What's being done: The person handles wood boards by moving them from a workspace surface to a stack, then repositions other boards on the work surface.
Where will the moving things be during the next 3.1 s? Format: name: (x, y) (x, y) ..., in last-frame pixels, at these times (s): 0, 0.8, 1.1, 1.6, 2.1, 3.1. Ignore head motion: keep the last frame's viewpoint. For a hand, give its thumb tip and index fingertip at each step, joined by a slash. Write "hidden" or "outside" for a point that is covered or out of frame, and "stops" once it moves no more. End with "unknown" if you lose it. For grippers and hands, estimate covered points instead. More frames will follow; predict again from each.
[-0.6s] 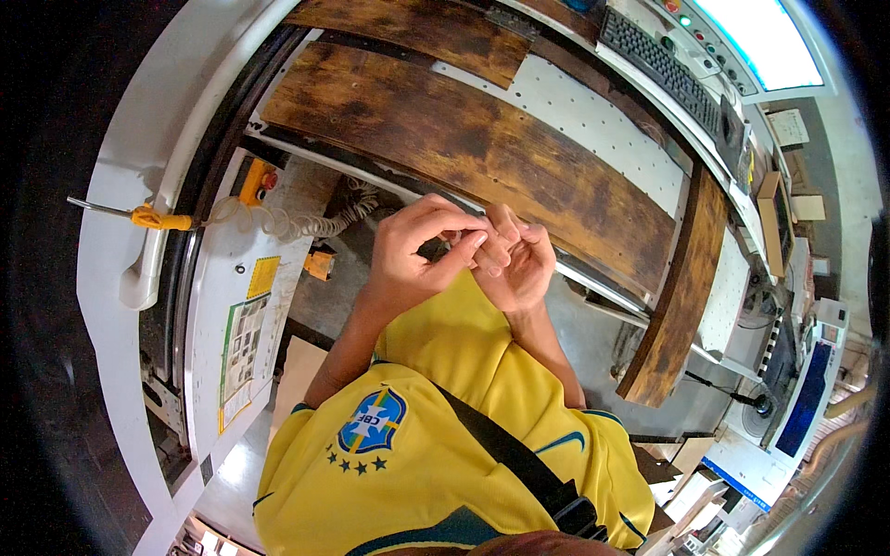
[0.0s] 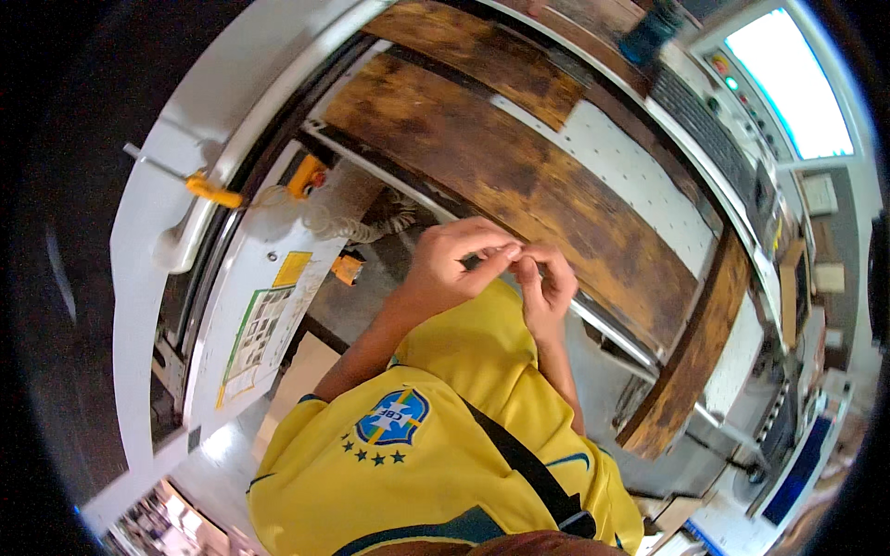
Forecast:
left hand: (511, 251)/(513, 245) (520, 263)/(521, 255) (522, 270)/(526, 261) (526, 292)/(530, 286) (547, 279)/(549, 276) (591, 272)/(593, 269)
right hand: (520, 259)/(519, 258) (530, 272)/(531, 268) (533, 277)/(533, 272) (532, 303)/(534, 299) (553, 292)/(556, 288) (590, 280)/(597, 278)

